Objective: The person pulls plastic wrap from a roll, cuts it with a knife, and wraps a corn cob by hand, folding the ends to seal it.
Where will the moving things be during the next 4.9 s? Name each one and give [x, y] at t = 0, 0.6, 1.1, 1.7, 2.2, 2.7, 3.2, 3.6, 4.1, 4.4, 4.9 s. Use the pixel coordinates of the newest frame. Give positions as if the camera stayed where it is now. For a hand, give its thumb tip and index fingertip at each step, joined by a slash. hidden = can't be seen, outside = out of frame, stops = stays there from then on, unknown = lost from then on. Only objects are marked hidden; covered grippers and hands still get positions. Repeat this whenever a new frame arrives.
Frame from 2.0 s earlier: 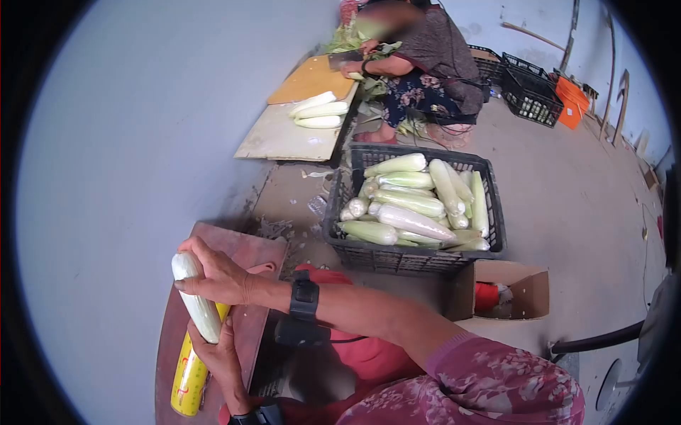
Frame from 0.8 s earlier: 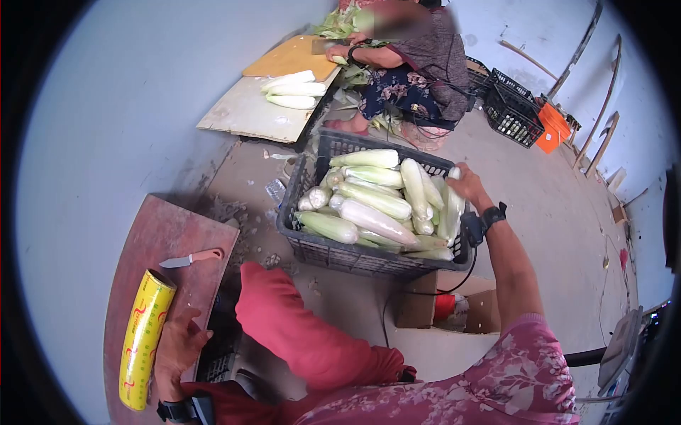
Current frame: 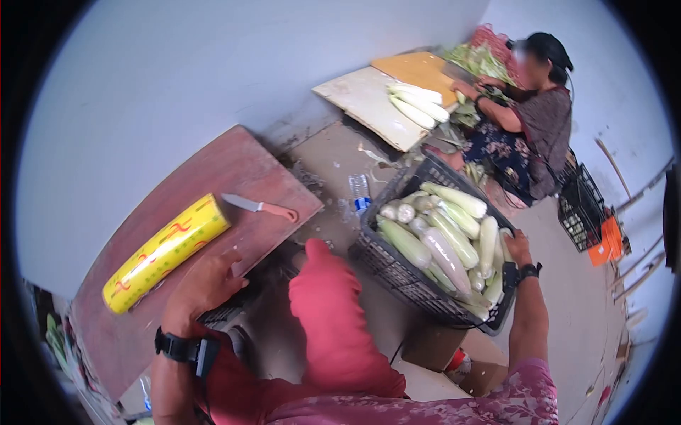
yellow roll of plastic wrap: [166, 251] [166, 251] [158, 258] [163, 249] [165, 245] [164, 241] stops
left hand: [242, 284]/[239, 261] [201, 292]/[196, 270] [150, 292]/[145, 280] [157, 290]/[160, 290] [155, 275]/[158, 276] [156, 278]/[159, 278] [155, 277]/[157, 279] [149, 273]/[152, 274] [152, 273]/[155, 275] [161, 279]/[164, 283] [124, 273]/[131, 281]
right hand: [504, 234]/[511, 231] [446, 195]/[446, 187] [209, 248]/[198, 229] [189, 247]/[174, 219] [188, 239]/[174, 212] [180, 227]/[174, 216] [159, 249]/[159, 241] [155, 263]/[162, 261] [146, 263]/[160, 271] [148, 269]/[152, 276] [150, 275]/[156, 280]

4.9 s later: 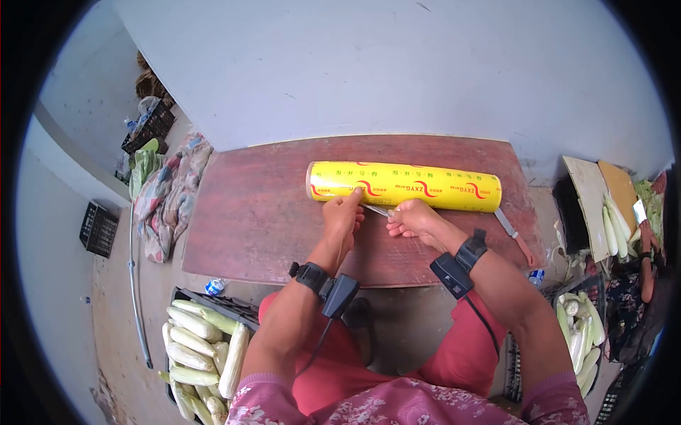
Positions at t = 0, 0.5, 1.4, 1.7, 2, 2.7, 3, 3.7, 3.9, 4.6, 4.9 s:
yellow roll of plastic wrap: [404, 185] [404, 185] [404, 187] [405, 188] [404, 188] [405, 187] [404, 182] [402, 172] stops
left hand: [358, 188]/[358, 201] [345, 200]/[346, 201] [335, 206]/[336, 207] [330, 214]/[332, 213] [318, 204]/[325, 204] [318, 211]/[320, 210] [315, 205]/[318, 202] [312, 191]/[316, 186] [311, 182]/[313, 178] [306, 171]/[309, 169] [303, 176]/[308, 174]
right hand: [388, 213]/[388, 221] [388, 216]/[389, 224] [392, 221]/[392, 226] [393, 223]/[393, 228] [392, 223]/[393, 228] [393, 222]/[394, 227] [396, 214]/[399, 220] [404, 185]/[402, 189] [407, 174]/[403, 177] [390, 208]/[391, 216] [387, 216]/[394, 223]

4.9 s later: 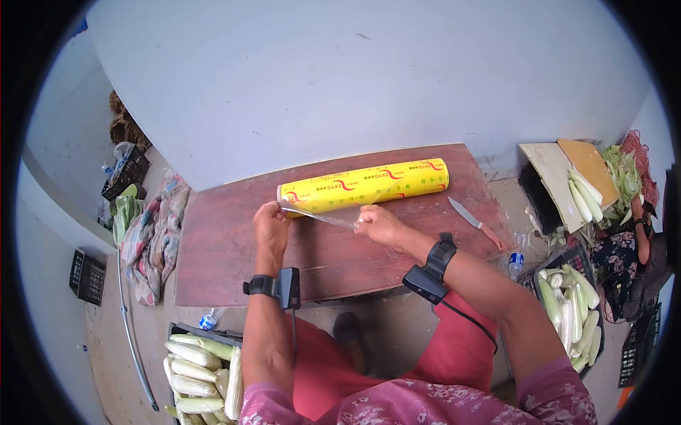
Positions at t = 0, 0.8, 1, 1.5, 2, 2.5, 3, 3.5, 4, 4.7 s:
yellow roll of plastic wrap: [364, 186] [369, 214] [369, 214] stops
left hand: [275, 203]/[279, 201] [289, 265]/[289, 265] [290, 268]/[288, 265] [289, 270]/[288, 268] [291, 272]/[289, 266] [291, 271]/[290, 264] [291, 272]/[290, 270] [290, 273]/[290, 263] [308, 279]/[305, 274] [328, 263]/[309, 264]
right hand: [353, 228]/[361, 233] [371, 258]/[373, 258] [372, 257]/[372, 255] [371, 264]/[372, 261] stops

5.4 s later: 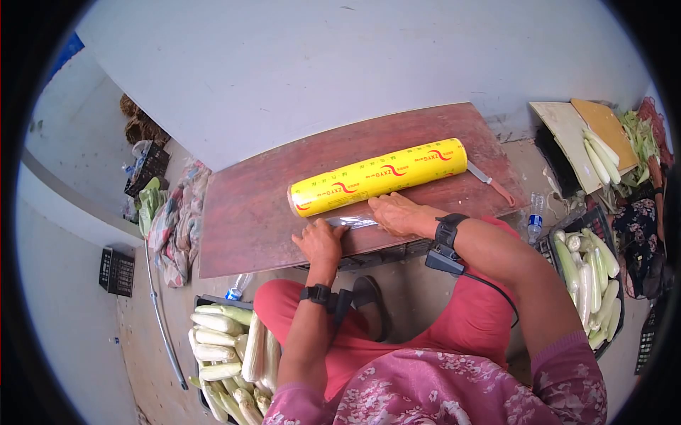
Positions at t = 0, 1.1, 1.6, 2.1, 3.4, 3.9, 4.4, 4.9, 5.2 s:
left hand: [343, 229]/[324, 228] [348, 230]/[327, 225] [348, 224]/[326, 226] [358, 215]/[321, 218] [362, 222]/[323, 220] [365, 216]/[320, 218] [372, 221]/[320, 218] stops
right hand: [383, 225]/[383, 221] [373, 216]/[371, 213] [374, 217]/[378, 218] [376, 226]/[378, 224] [380, 220]/[379, 217] [388, 232]/[387, 227] [384, 231]/[377, 229] [364, 213]/[362, 205] [367, 206]/[365, 199]

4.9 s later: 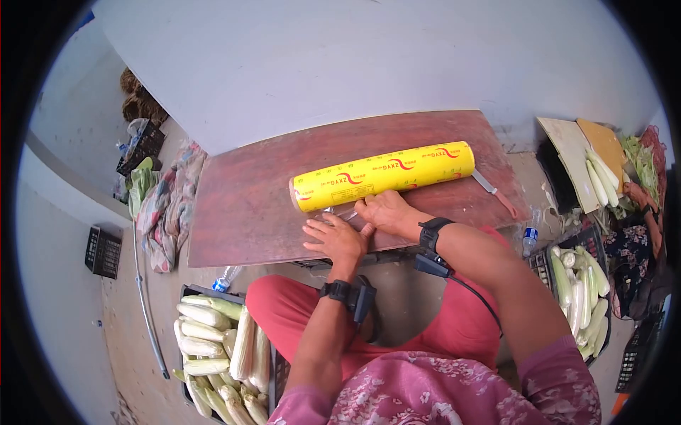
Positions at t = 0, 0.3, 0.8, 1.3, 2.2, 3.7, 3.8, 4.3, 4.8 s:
right hand: [367, 212]/[366, 204] [371, 206]/[370, 198] [392, 208]/[393, 206] [383, 204]/[387, 201] [388, 208]/[392, 207] [399, 230]/[401, 227] [402, 228]/[404, 228] [401, 232]/[405, 232] [403, 232]/[404, 235]

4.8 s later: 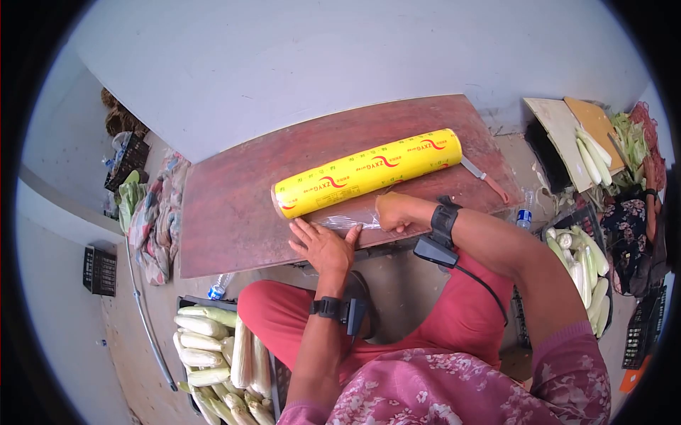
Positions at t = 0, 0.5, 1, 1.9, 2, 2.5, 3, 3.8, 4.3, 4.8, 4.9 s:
yellow roll of plastic wrap: [367, 172] [369, 174] [369, 175] [370, 174] [370, 173] [371, 171] [372, 172] [372, 173] [373, 174] [378, 172] [381, 172]
left hand: [356, 227]/[308, 222] [358, 227]/[310, 217] [362, 220]/[312, 219] [370, 229]/[311, 219] [373, 229]/[313, 218] [377, 231]/[314, 219] [374, 232]/[312, 218] [373, 231]/[312, 219] [367, 220]/[312, 218] [369, 229]/[310, 218] [370, 230]/[311, 218]
right hand: [391, 225]/[392, 228] [390, 224]/[393, 227] [392, 226]/[394, 230] [401, 205]/[403, 208] [395, 200]/[398, 201] [387, 225]/[382, 223] [391, 226]/[386, 223] [387, 225]/[384, 221] [391, 232]/[383, 226] [402, 220]/[396, 217] [424, 200]/[421, 200]

